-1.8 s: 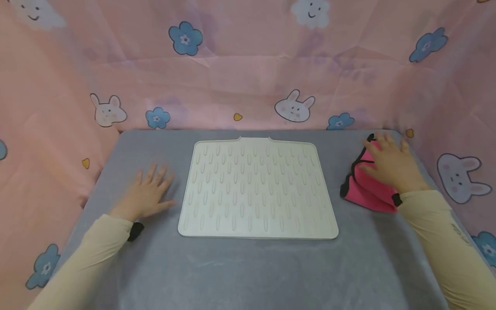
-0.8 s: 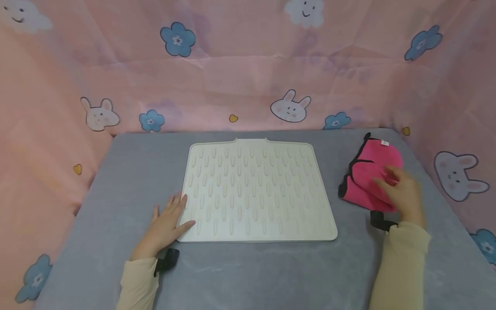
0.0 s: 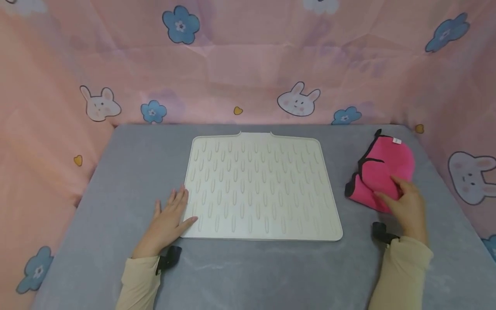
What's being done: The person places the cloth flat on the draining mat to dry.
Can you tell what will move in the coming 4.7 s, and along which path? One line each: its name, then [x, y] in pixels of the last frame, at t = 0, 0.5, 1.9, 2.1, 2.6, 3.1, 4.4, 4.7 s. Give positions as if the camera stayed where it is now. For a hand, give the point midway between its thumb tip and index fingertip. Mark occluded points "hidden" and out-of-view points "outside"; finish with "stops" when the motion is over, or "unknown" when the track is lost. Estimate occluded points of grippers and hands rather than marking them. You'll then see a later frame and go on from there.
pink cloth with black trim: [381, 171] [383, 172] [371, 167] [368, 165] [361, 165] [352, 164] [315, 172] [311, 172]
right hand: [390, 183] [399, 189] [370, 173] [365, 174] [356, 172] [340, 176] [298, 188] [294, 190]

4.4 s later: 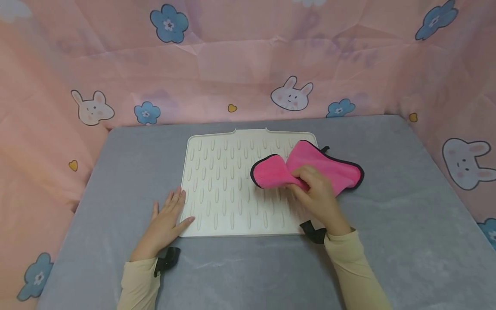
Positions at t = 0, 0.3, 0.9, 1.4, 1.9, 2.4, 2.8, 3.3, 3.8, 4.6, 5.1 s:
pink cloth with black trim: [308, 165] [305, 166] [299, 169] [289, 170] [278, 174] [269, 178] [269, 179] [268, 181] [259, 192] stops
right hand: [294, 183] [289, 185] [281, 188] [268, 188] [248, 189] [238, 195] [238, 197] [244, 196] [282, 170] [280, 151] [280, 153]

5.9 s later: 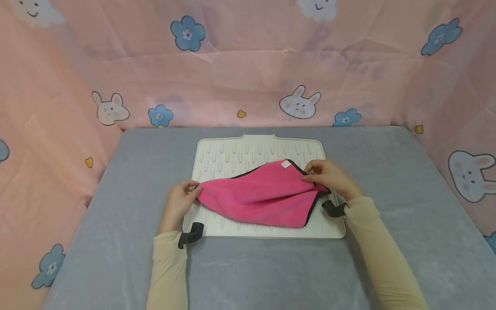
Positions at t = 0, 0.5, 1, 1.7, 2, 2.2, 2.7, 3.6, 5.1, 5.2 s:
pink cloth with black trim: [262, 195] [262, 195] [260, 192] [252, 185] [253, 185] [258, 187] [256, 182] stops
left hand: [208, 186] [209, 193] [207, 191] [197, 171] [204, 168] [212, 174] [210, 167] [214, 157] [216, 182] [217, 181]
right hand: [310, 177] [301, 170] [297, 167] [300, 169] [301, 167] [306, 166] [311, 168] [309, 156] [312, 189] [311, 189]

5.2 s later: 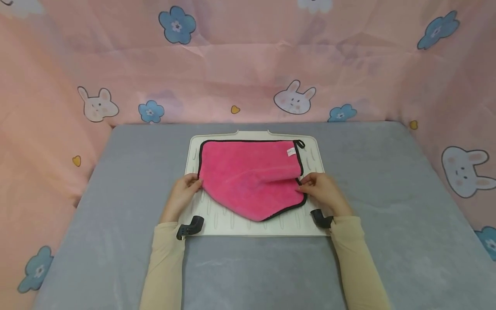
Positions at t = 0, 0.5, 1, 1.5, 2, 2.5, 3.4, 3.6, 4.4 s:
left hand: [210, 179] [210, 179] [209, 176] [215, 188] [212, 188] [211, 195] [210, 199] [209, 196] [206, 198]
right hand: [306, 187] [308, 193] [313, 200] [312, 200] [312, 200] [312, 199] [312, 199] [312, 199] [314, 207]

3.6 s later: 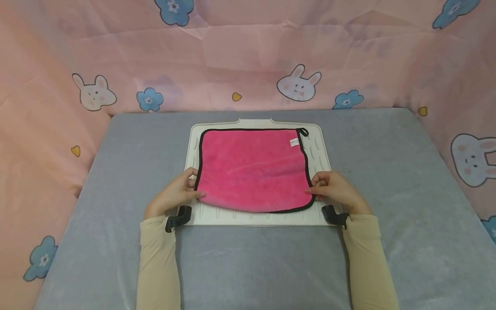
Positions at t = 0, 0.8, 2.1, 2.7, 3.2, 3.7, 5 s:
left hand: [211, 187] [208, 190] [210, 157] [210, 148] [208, 145] [209, 165] [205, 194]
right hand: [316, 190] [318, 198] [311, 153] [304, 141] [306, 138] [308, 157] [314, 187]

